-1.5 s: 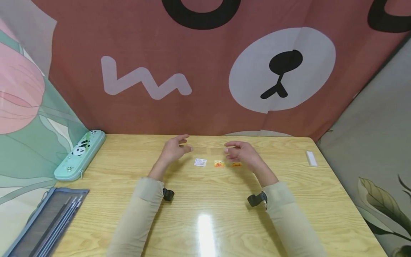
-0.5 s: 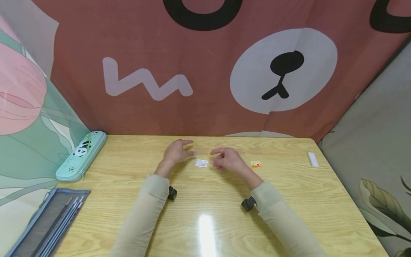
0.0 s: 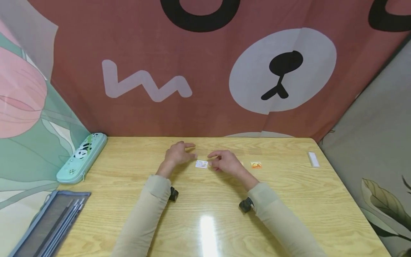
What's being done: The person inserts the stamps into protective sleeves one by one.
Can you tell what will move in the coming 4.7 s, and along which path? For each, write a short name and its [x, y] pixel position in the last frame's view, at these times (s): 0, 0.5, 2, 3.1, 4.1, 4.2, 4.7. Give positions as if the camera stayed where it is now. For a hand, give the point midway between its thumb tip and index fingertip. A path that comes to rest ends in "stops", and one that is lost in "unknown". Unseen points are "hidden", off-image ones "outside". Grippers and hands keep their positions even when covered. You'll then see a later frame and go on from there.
white postage stamp: [202, 164] [202, 164] [202, 163] [227, 149] stops
clear plastic stamp sleeve: [202, 151] [202, 151] [202, 151] [209, 145] [212, 150] stops
left hand: [197, 150] [198, 151] [198, 150] [207, 148] [211, 148] stops
right hand: [210, 161] [207, 165] [208, 162] [232, 146] stops

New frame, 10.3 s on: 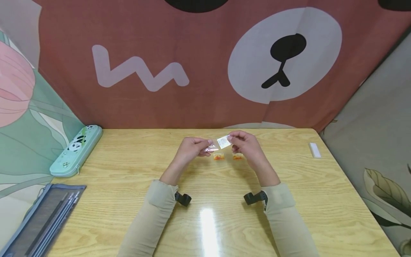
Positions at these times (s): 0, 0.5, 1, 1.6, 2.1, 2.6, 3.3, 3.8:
clear plastic stamp sleeve: [212, 146] [210, 146] [211, 145] [212, 146] [211, 139] [215, 138] [211, 140] [211, 141]

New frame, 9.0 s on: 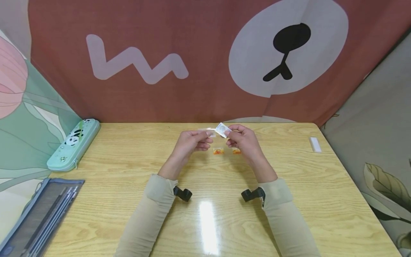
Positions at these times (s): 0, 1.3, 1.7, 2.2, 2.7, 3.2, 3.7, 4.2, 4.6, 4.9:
white postage stamp: [223, 130] [220, 137] [220, 137] [221, 139] [222, 139] [222, 139] [223, 139] [225, 139] [224, 138] [224, 133]
right hand: [228, 131] [224, 137] [224, 137] [225, 139] [224, 138] [224, 137] [225, 137] [225, 136] stops

